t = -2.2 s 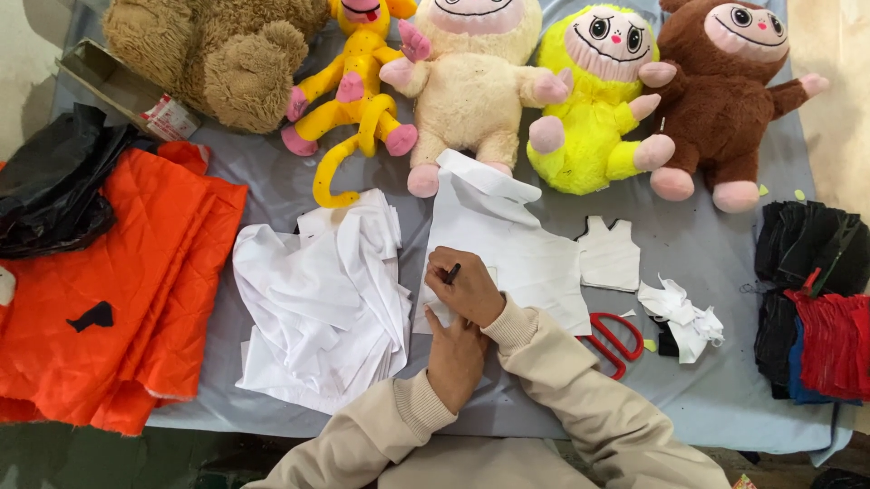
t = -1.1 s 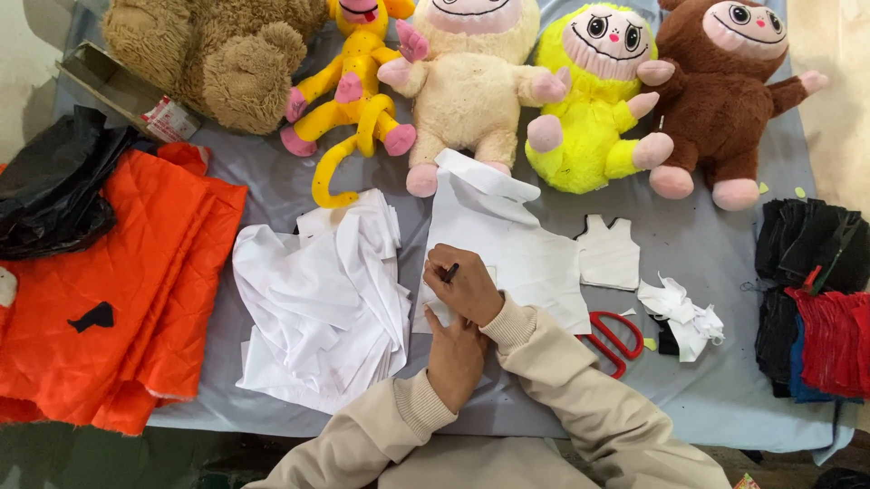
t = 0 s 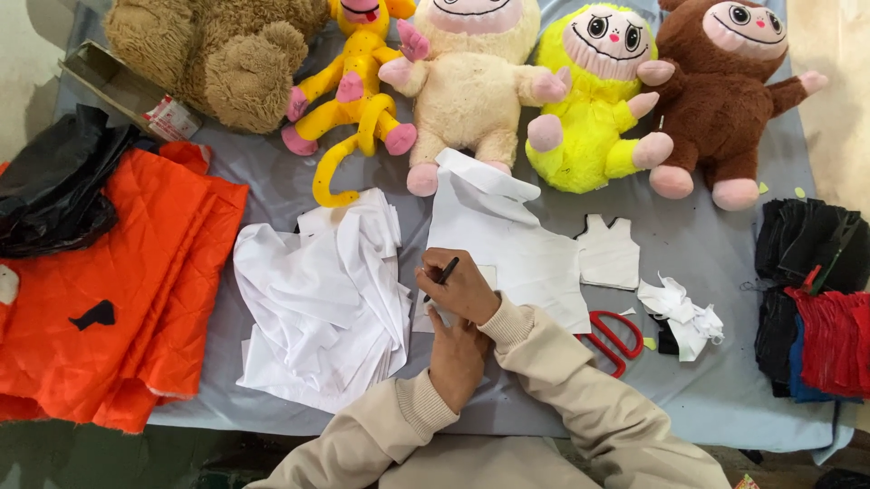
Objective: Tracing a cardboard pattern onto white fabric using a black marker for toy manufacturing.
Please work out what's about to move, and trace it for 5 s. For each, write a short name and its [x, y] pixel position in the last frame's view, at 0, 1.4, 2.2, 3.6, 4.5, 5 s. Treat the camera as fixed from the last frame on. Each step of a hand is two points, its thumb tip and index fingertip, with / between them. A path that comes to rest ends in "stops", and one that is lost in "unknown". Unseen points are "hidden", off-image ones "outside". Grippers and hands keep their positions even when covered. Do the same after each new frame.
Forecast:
black marker pen: [443, 277] [429, 281] [429, 280] [538, 273] [547, 323] [529, 314]
left hand: [481, 348]/[495, 306] [482, 341]/[495, 297] [484, 345]/[495, 299] [459, 320]/[482, 310] [450, 305]/[477, 290] [452, 303]/[490, 291]
right hand: [419, 270]/[442, 279] [412, 284]/[426, 289] [411, 287]/[431, 290] [535, 240]/[517, 268] [533, 281]/[515, 302] [491, 284]/[488, 271]

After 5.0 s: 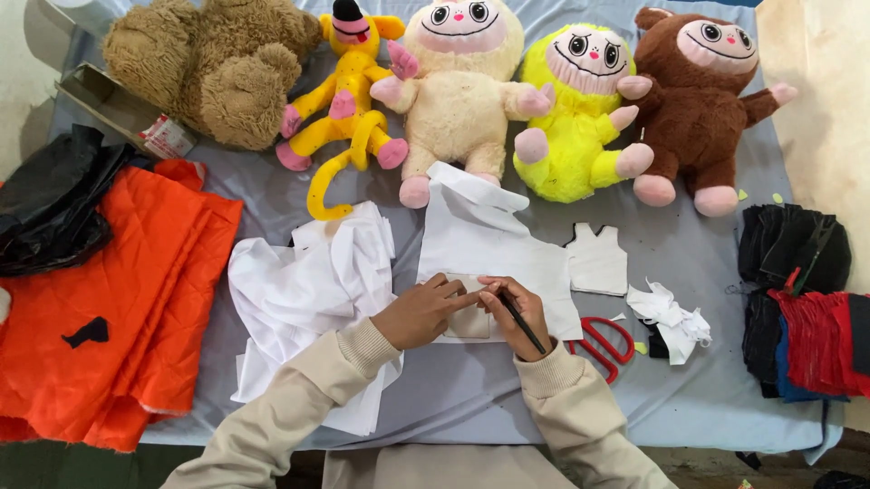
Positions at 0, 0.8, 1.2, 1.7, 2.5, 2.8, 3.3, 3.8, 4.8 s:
black marker pen: [519, 321] [515, 312] [514, 311] [534, 308] [460, 332] [463, 331] [459, 331] [460, 334] [474, 334]
left hand: [444, 311]/[481, 299] [447, 307]/[485, 296] [446, 306]/[485, 289] [437, 311]/[469, 280] [432, 310]/[444, 288] [421, 323]/[447, 287] [419, 324]/[447, 287] [420, 324]/[447, 289] [419, 321]/[442, 298]
right hand: [482, 292]/[479, 279] [482, 282]/[487, 286] [486, 283]/[486, 279] [543, 276]/[521, 274] [429, 311]/[446, 329] [433, 306]/[447, 328] [427, 308]/[444, 328] [429, 307]/[447, 328] [440, 305]/[458, 326]

